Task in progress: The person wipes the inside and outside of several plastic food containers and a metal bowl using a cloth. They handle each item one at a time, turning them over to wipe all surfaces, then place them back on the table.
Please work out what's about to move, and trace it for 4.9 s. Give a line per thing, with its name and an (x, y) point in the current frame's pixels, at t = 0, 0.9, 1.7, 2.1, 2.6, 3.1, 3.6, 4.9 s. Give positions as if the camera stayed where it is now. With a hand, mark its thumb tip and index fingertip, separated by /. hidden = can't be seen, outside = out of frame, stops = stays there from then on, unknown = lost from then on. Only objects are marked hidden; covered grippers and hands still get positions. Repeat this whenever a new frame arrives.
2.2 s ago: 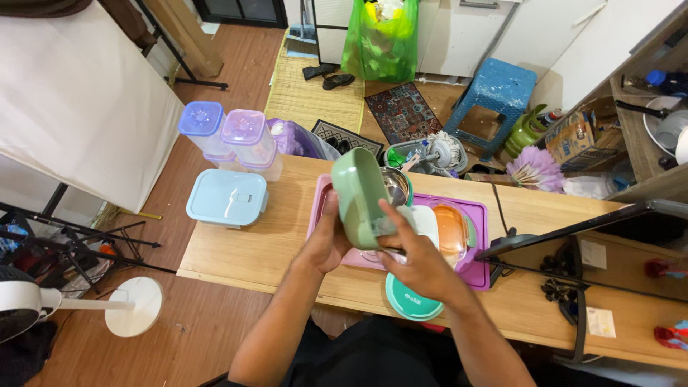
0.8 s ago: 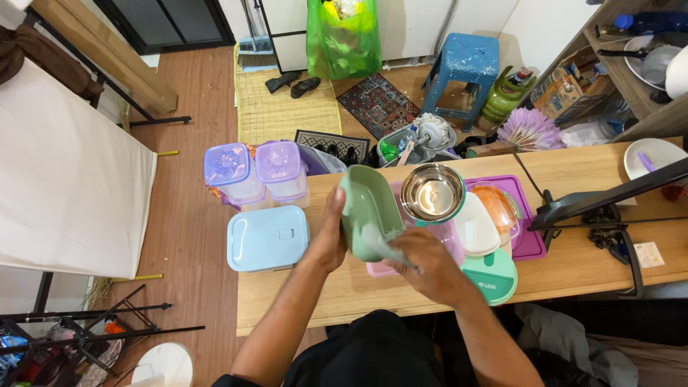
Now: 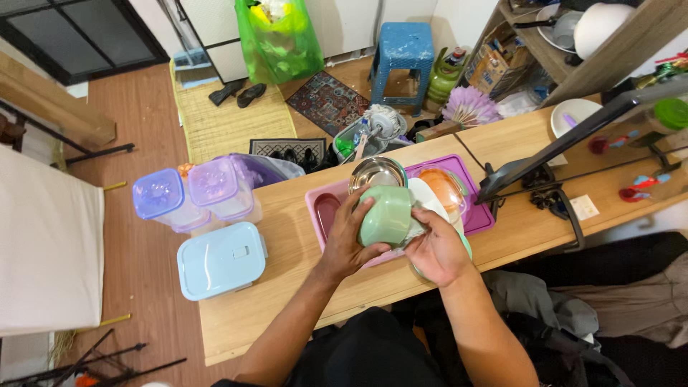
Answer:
green oval food container: (387, 215) (395, 193) (381, 189) (387, 200) (388, 208) (387, 209) (390, 204) (362, 206)
gray-green wiping cloth: (415, 229) (420, 230) (479, 213) (474, 240) (479, 243) (478, 257) stops
white divided container insert: (427, 199) (427, 199) (427, 199) (427, 199) (427, 199) (426, 201) (452, 174) (387, 190)
left hand: (390, 249)/(370, 197) (388, 182)/(373, 156) (363, 175)/(349, 161) (363, 187)/(354, 173) (366, 194)/(360, 179) (365, 196)/(357, 181) (355, 191)/(373, 181) (339, 184)/(354, 173)
right hand: (421, 210)/(403, 198) (412, 236)/(406, 233) (468, 200)/(468, 214) (448, 215)/(452, 219) (454, 218)/(445, 219) (447, 212)/(443, 215) (472, 198)/(465, 193) (400, 247)/(400, 231)

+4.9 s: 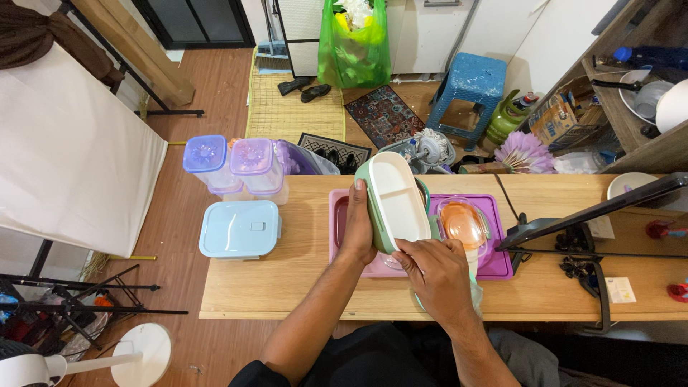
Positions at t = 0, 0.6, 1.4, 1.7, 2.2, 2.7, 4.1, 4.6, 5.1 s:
green oval food container: (373, 210) (377, 216) (377, 225) (380, 230) (357, 221) (353, 215) (340, 197) stops
gray-green wiping cloth: (474, 290) (455, 292) (463, 258) (415, 199) (374, 202) (379, 197) (368, 216) (374, 199) (382, 191)
white divided container insert: (399, 200) (402, 204) (406, 223) (408, 235) (388, 233) (380, 226) (370, 195) (369, 188) (368, 198)
left hand: (357, 182)/(375, 178) (360, 185)/(395, 181) (380, 208)/(390, 195) (384, 214)/(393, 195) (374, 219)/(362, 198) (365, 216)/(355, 195) (354, 201)/(340, 181) (354, 197)/(342, 181) (353, 196)/(344, 185)
right hand: (394, 256)/(399, 242) (448, 275)/(457, 254) (463, 251)/(468, 235) (417, 211)/(416, 194) (387, 222)/(375, 207) (392, 219)/(386, 204) (390, 242)/(374, 229) (386, 230)/(372, 211) (389, 226)/(378, 205)

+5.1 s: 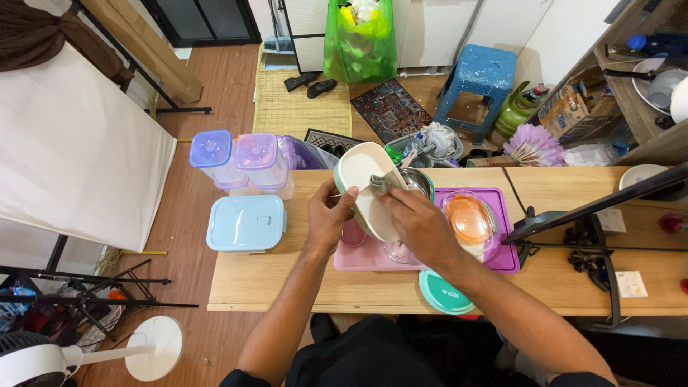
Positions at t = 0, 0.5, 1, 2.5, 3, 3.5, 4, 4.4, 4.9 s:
green oval food container: (343, 187) (338, 195) (348, 203) (399, 197) (395, 199) (391, 200) (377, 196) (367, 201) (350, 202)
gray-green wiping cloth: (384, 184) (384, 179) (375, 176) (447, 265) stops
white divided container insert: (371, 191) (370, 202) (377, 212) (431, 197) (428, 198) (423, 198) (409, 196) (391, 201) (368, 174)
clear lid with green clips: (470, 220) (470, 220) (470, 220) (470, 220) (474, 213) (473, 210) (470, 166) (420, 169) (365, 193)
round orange lid: (470, 224) (470, 224) (470, 224) (470, 224) (465, 215) (468, 210) (453, 197) (431, 179) (378, 207)
left hand: (355, 189)/(346, 178) (348, 198)/(340, 184) (361, 207)/(348, 188) (414, 198)/(398, 183) (407, 199)/(394, 187) (399, 196)/(391, 186) (383, 194)/(378, 185) (369, 192)/(366, 181) (347, 190)/(351, 178)
right hand: (391, 218)/(380, 198) (399, 210)/(387, 198) (386, 206)/(376, 190) (472, 252)/(481, 238) (454, 238)/(480, 205) (453, 222)/(483, 203) (484, 196)/(492, 173) (429, 206)/(448, 164) (371, 238)/(385, 186)

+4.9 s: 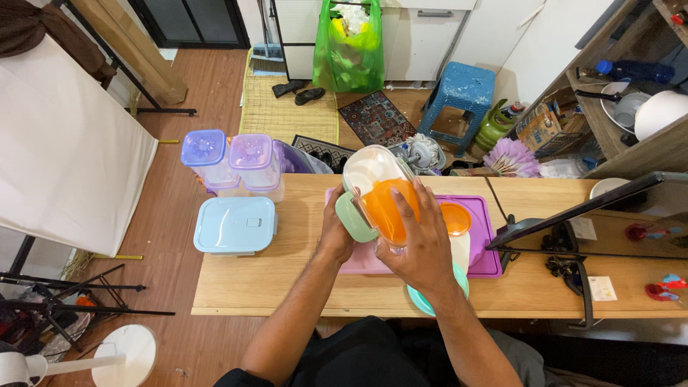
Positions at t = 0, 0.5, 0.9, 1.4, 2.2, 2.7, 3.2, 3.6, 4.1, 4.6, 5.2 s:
green oval food container: (356, 204) (390, 196) (422, 207) (398, 194) (405, 211) (391, 213) (379, 211) (353, 211) (322, 209) stops
white divided container insert: (374, 177) (416, 179) (441, 202) (425, 202) (433, 199) (414, 201) (404, 199) (381, 202) (350, 202) (326, 208) (324, 208)
clear lid with green clips: (380, 193) (417, 198) (455, 209) (468, 222) (444, 196) (419, 201) (407, 199) (379, 201) (349, 202) (327, 208) (325, 208)
round orange lid: (389, 209) (427, 211) (439, 236) (457, 241) stops
left hand: (354, 192)/(356, 181) (395, 196)/(385, 179) (442, 213)/(413, 186) (418, 201)/(389, 180) (406, 197)/(401, 185) (388, 198)/(394, 185) (386, 202)/(377, 182) (362, 205)/(356, 182) (297, 200)/(327, 179) (314, 209)/(318, 191) (280, 194)/(317, 190)
right hand: (381, 238)/(398, 188) (416, 231)/(443, 190) (455, 237)/(477, 211) (485, 231)/(488, 220) (460, 221)/(473, 199) (419, 238)/(444, 202) (404, 250)/(432, 198) (376, 254)/(395, 201) (340, 255)/(360, 200) (313, 240)/(354, 195) (313, 237)/(356, 196)

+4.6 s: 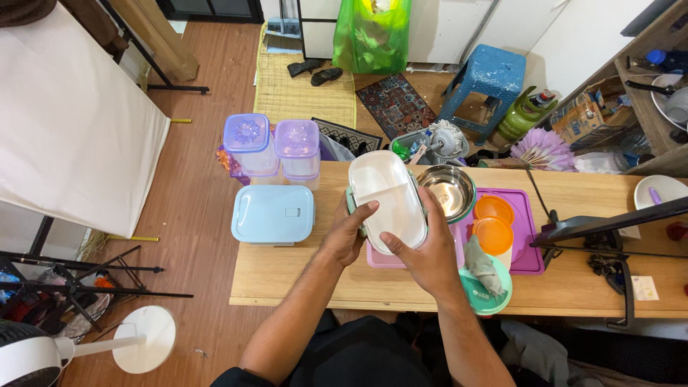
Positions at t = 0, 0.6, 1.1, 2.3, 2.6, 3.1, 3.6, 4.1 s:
green oval food container: (382, 204) (379, 204) (384, 196) (417, 201) (416, 202) (417, 203) (409, 207) (350, 216)
white divided container insert: (386, 202) (381, 202) (387, 192) (416, 230) (414, 234) (416, 236) (410, 235) (349, 214)
clear lid with green clips: (386, 202) (381, 202) (387, 192) (416, 230) (414, 234) (416, 236) (410, 235) (349, 214)
left hand: (373, 203)/(367, 183) (332, 186)/(365, 182) (340, 181)/(365, 179) (407, 249)/(406, 202) (406, 242)/(398, 187) (405, 243)/(404, 202) (403, 242)/(392, 189) (317, 199)/(304, 174)
right hand: (379, 237)/(419, 189) (376, 234)/(416, 190) (436, 221)/(399, 204) (428, 246)/(445, 194) (427, 244)/(446, 198) (428, 246)/(429, 210) (422, 241)/(433, 192) (380, 213)/(380, 188)

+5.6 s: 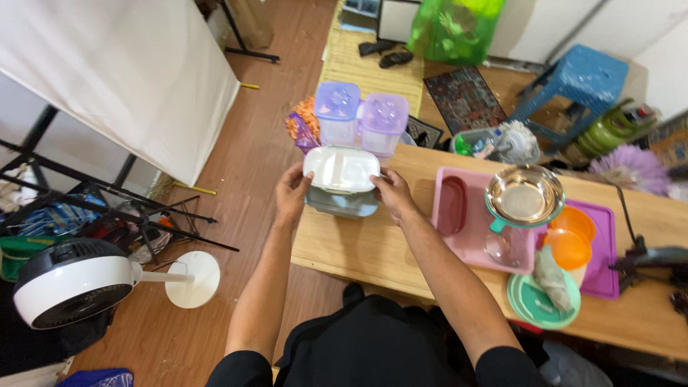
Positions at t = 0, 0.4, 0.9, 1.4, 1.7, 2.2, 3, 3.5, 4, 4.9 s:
gray-green wiping cloth: (552, 278) (552, 278) (552, 278) (579, 272) (585, 259) (647, 230) (632, 177) (571, 183) (616, 175) (587, 171)
steel bowl with teal exterior: (525, 196) (525, 196) (525, 196) (556, 196) (546, 195) (576, 174) (610, 222) (612, 233) (602, 213) (579, 216)
left hand: (311, 172)/(305, 162) (374, 181)/(365, 173) (515, 231)/(511, 209) (543, 233)/(509, 203) (542, 219)/(505, 201) (544, 199)/(545, 195) (578, 194)/(577, 182) (586, 199)/(568, 200) (574, 190)/(572, 177) (557, 198)/(532, 182)
right hand: (370, 175)/(374, 167) (401, 191)/(409, 176) (518, 236)/(529, 222) (580, 291)/(598, 269) (594, 280)/(606, 259) (646, 254)/(669, 234) (666, 206)/(653, 189) (602, 194)/(594, 177) (622, 190)/(635, 176) (624, 184)/(621, 171)

